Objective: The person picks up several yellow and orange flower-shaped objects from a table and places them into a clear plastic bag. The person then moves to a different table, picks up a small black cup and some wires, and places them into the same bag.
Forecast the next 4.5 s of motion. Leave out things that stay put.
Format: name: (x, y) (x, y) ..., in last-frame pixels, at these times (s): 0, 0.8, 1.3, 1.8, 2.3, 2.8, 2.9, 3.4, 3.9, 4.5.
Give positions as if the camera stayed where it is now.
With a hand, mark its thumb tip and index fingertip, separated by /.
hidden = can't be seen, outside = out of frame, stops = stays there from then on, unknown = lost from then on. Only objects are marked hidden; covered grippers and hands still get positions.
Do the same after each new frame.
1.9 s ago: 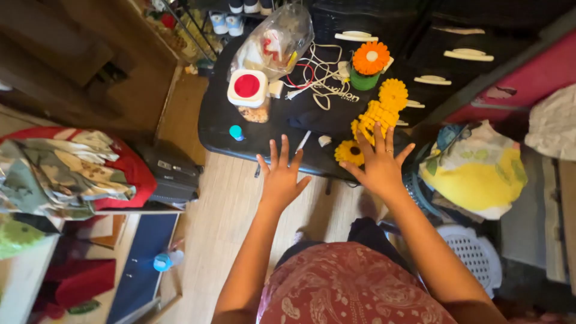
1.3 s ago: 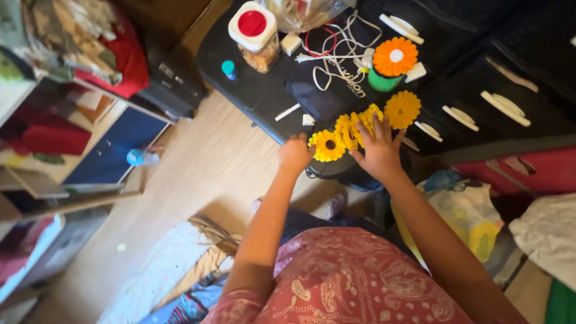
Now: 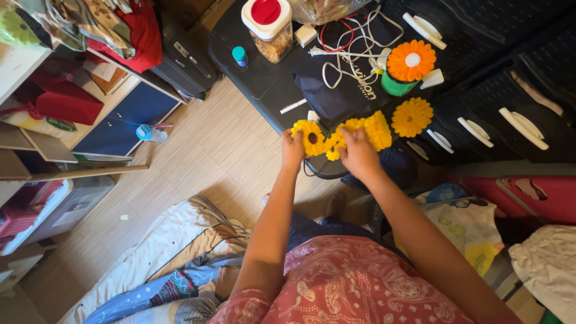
stack of yellow sunflowers: (309, 138) (282, 137) (282, 142) (249, 163) (299, 163) (389, 161) (413, 165) (487, 139) (525, 133) (523, 148)
yellow sunflower with brown center: (336, 144) (330, 135) (302, 141) (316, 131) hidden hidden hidden hidden hidden hidden
yellow sunflower with brown center: hidden (381, 142) (381, 142) (381, 142) (381, 142) hidden hidden hidden (424, 125) (403, 119)
left hand: (301, 132)/(293, 131) (292, 129)/(280, 120) (299, 123)/(291, 110) (276, 123)/(272, 124) (309, 118)/(306, 104) (361, 135)/(352, 124) (371, 139)/(363, 127) (386, 124)/(367, 115) (382, 121)/(362, 109) (371, 113)/(380, 104)
right hand: (339, 150)/(342, 129) (335, 128)/(341, 123) (321, 128)/(325, 95) (334, 111)/(345, 102) (347, 109)/(317, 111) (371, 127)/(371, 122) (390, 125)/(389, 124) (399, 142)/(409, 116) (418, 132)/(421, 111) (408, 114)/(411, 95)

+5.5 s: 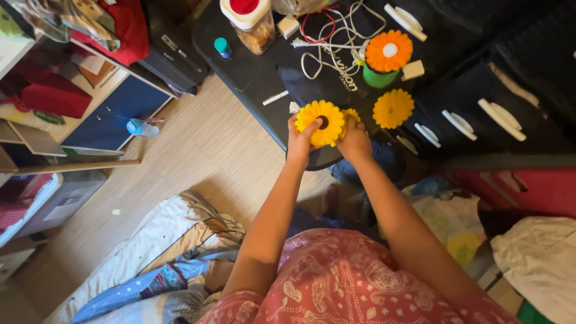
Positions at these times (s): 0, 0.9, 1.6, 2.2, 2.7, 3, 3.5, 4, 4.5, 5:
stack of yellow sunflowers: (320, 123) (317, 120) (315, 124) (312, 122) (311, 127) (313, 124) (323, 139) (316, 142) (312, 140) (306, 136)
yellow sunflower with brown center: (349, 120) (343, 106) (314, 120) hidden hidden hidden hidden hidden hidden hidden
yellow sunflower with green back: hidden hidden hidden (345, 126) (347, 130) (367, 123) (340, 134) (336, 137) (337, 137) (313, 132)
left hand: (317, 122)/(302, 114) (310, 117)/(306, 106) (312, 122)/(304, 115) (308, 122)/(299, 114) (307, 126)/(301, 116) (311, 123)/(300, 109) (311, 119)/(317, 119) (313, 138)/(314, 128) (311, 138)/(304, 125) (298, 127)/(303, 125)
right hand: (336, 139)/(350, 114) (352, 113)/(352, 86) (326, 120)/(325, 99) (333, 145)/(342, 125) (342, 142)/(345, 129) (374, 134)/(379, 121) (345, 126)/(345, 113) (344, 121)/(349, 128) (343, 124)/(350, 127) (294, 159)/(300, 143)

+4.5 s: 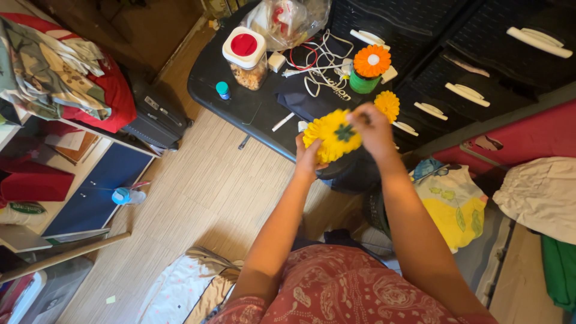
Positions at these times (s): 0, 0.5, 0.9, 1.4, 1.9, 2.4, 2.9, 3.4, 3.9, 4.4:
stack of yellow sunflowers: (320, 141) (317, 135) (323, 136) (346, 126) (354, 116) (363, 108) (368, 105) (337, 110) (221, 173) (123, 205)
yellow sunflower with green back: (340, 132) (321, 131) (327, 132) (346, 127) hidden hidden hidden hidden hidden hidden
plain yellow flower: (387, 105) (387, 105) (387, 105) (387, 105) (385, 100) (377, 99) (378, 106) (385, 87) (220, 169) (121, 200)
left hand: (319, 138)/(307, 131) (306, 131)/(306, 131) (302, 127)/(316, 126) (343, 129)/(330, 118) (355, 114)/(338, 109) (363, 107)/(345, 104) (367, 103)/(349, 101) (336, 110)/(320, 105) (202, 168)/(220, 155) (127, 212)/(125, 208)
right hand: (347, 115)/(354, 117) (317, 154)/(318, 138) (320, 147)/(325, 121) (357, 128)/(359, 116) (377, 114)/(378, 100) (374, 112)/(377, 85) (376, 108)/(375, 96) (382, 86)/(393, 66) (214, 163)/(214, 150) (115, 198)/(110, 192)

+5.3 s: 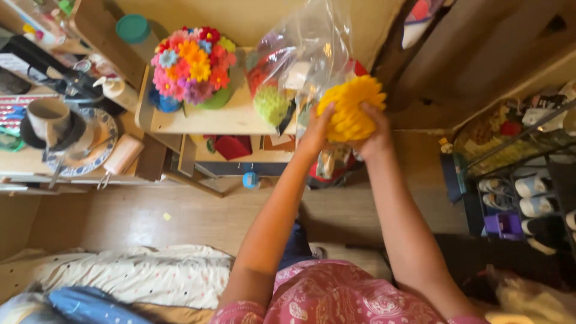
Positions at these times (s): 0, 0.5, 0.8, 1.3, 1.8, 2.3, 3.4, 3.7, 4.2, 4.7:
stack of yellow sunflowers: (351, 110) (325, 27) outside outside (279, 25) (255, 34) stops
clear plastic bag: (297, 67) (297, 67) (286, 36) (297, 40) (292, 45) (285, 47) (274, 37) (279, 29) (286, 36) outside
left hand: (350, 141)/(337, 98) (313, 43)/(319, 56) (287, 39)/(282, 33) (281, 51)/(256, 15) (269, 47)/(244, 22) (262, 19)/outside outside/(247, 5) outside outside (416, 13)/outside
right hand: (370, 101)/(353, 92) (371, 49)/(347, 41) (359, 1)/outside (293, 0)/(279, 5) (279, 49)/(271, 32) (275, 1)/(291, 16) outside outside outside (415, 23)/outside

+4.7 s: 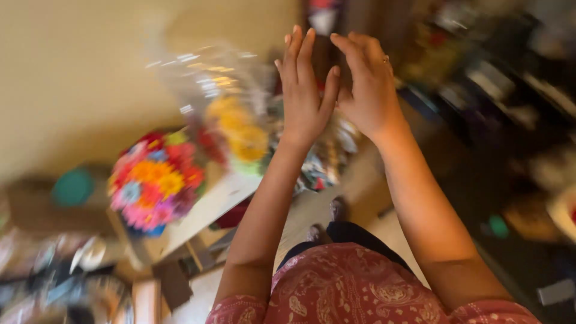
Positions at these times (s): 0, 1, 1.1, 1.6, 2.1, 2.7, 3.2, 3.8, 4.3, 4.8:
left hand: (335, 70)/(309, 31) outside outside outside outside outside outside outside outside outside
right hand: (339, 77)/(337, 38) outside outside outside outside outside outside outside outside outside

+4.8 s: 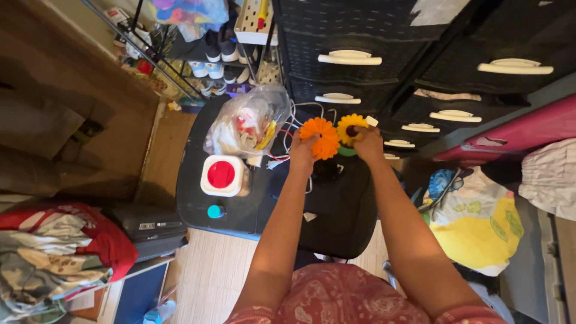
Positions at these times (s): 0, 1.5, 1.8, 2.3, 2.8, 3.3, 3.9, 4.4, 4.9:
orange flowers: (319, 138) (122, 292) outside outside outside outside outside outside outside
small yellow sunflower: (352, 130) (108, 314) outside hidden hidden hidden hidden hidden hidden
left hand: (315, 135)/(309, 126) (129, 257)/(141, 239) outside/(82, 315) outside outside outside outside outside outside
right hand: (353, 141)/(358, 127) (159, 283)/(132, 275) outside/(64, 310) outside outside outside outside outside outside

